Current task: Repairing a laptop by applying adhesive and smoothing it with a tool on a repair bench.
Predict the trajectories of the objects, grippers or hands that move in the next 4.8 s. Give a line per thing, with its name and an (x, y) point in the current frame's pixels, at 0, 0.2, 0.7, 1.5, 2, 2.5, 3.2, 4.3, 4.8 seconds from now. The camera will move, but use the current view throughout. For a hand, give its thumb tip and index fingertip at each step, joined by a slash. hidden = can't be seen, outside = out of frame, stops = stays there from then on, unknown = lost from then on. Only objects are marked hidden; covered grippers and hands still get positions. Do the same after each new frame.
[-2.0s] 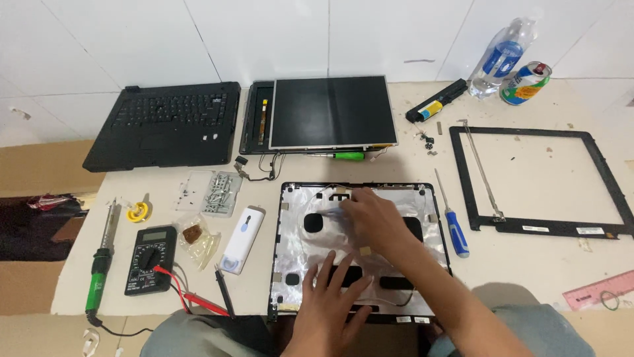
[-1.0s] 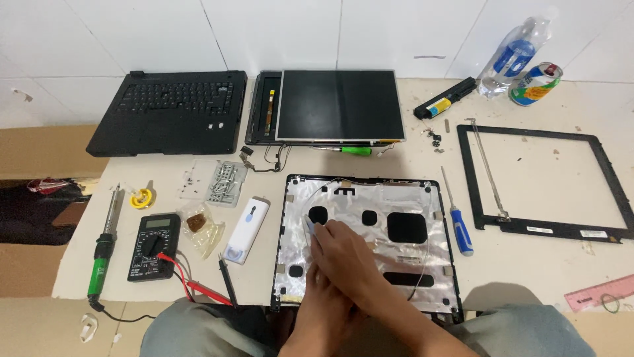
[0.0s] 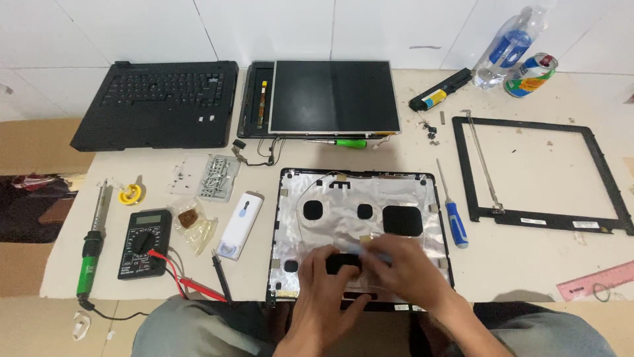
light blue pen-shaped tool: (371, 254) (366, 225) (368, 260) (344, 239) (342, 230) (330, 267) (313, 279) (287, 286) (268, 299)
left hand: (364, 298)/(355, 274) (366, 296)/(346, 280) (358, 290)/(340, 280) (269, 257)/(263, 256) (270, 257)/(266, 250) (260, 255)/(261, 252) (249, 258)/(253, 251) (284, 307)/(284, 279) (263, 309)/(246, 278)
right hand: (361, 255)/(363, 257) (366, 229)/(373, 240) (359, 261)/(366, 268) (354, 242)/(355, 231) (357, 233)/(352, 226) (333, 267)/(334, 262) (327, 296)/(323, 283) (309, 292)/(316, 322) (295, 326)/(275, 322)

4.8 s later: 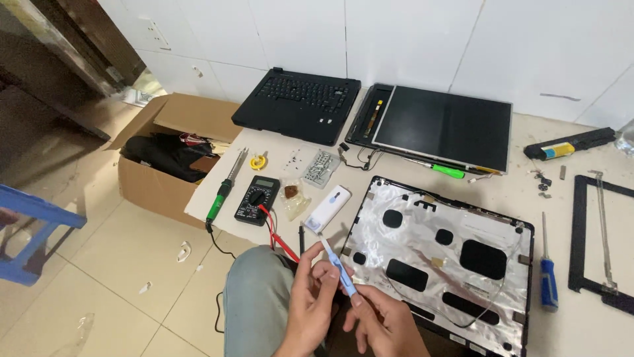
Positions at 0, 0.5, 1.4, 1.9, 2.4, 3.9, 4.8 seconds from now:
light blue pen-shaped tool: (338, 267) (343, 283) (325, 251) (304, 184) stops
thin gray antenna wire: (503, 280) (503, 280) (503, 280) (503, 280) (503, 280) (503, 280) (515, 296)
left hand: (333, 270)/(326, 244) (344, 282)/(333, 259) (316, 256)/(322, 245) (295, 177)/(303, 170) (285, 174)/(289, 162) (396, 309)/(402, 279) (395, 309)/(398, 269)
right hand: (353, 296)/(337, 289) (356, 312)/(341, 321) (392, 279)/(365, 312) (372, 295)/(361, 319) (374, 303)/(364, 324) (558, 294)/(580, 295) (504, 312)/(497, 301)

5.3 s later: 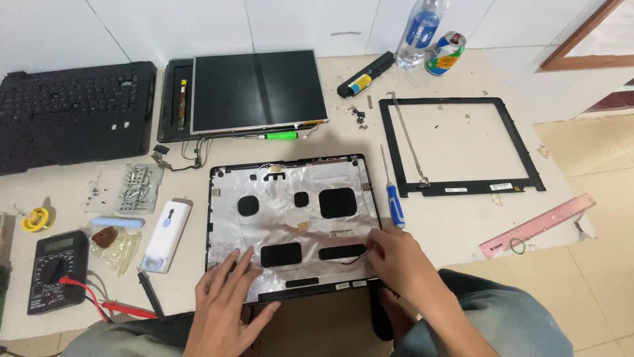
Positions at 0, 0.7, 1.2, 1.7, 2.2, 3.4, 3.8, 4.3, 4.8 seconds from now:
thin gray antenna wire: (369, 245) (370, 243) (361, 234) (358, 222) (361, 225) (364, 219) (361, 216) (359, 211) (359, 210)
left hand: (276, 305)/(262, 273) (279, 306)/(264, 263) (281, 307)/(271, 262) (285, 307)/(278, 274) (334, 305)/(337, 283) (352, 276)/(360, 270) (355, 279)/(361, 271) stops
right hand: (375, 249)/(371, 255) (365, 255)/(373, 251) (367, 235)/(366, 232) (351, 182)/(364, 192) (368, 176)/(372, 180) (362, 171)/(366, 175) (361, 166)/(365, 169) (361, 160)/(361, 165) (359, 160)/(359, 162)

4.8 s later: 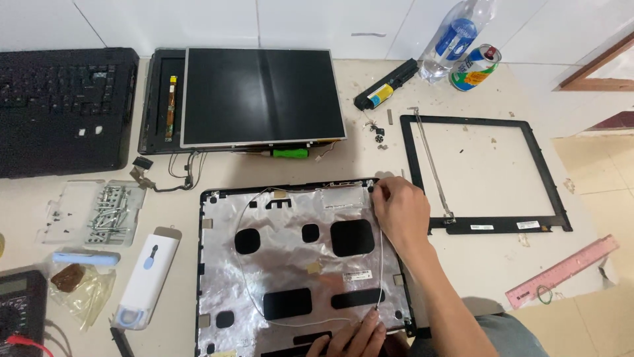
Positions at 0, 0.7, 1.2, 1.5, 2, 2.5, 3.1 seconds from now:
thin gray antenna wire: (381, 253) (394, 257) (398, 264) (393, 273) (389, 270) (390, 303) hidden
left hand: (380, 340)/(380, 327) outside/(388, 322) outside/(396, 328) outside/(388, 324) outside/(348, 343) outside/(199, 356) (190, 212)/(175, 187)
right hand: (380, 189)/(378, 189) (385, 241)/(394, 237) (398, 270)/(398, 268) (389, 272)/(392, 268) (390, 258)/(390, 258) (394, 272)/(388, 259) (411, 179)/(401, 160)

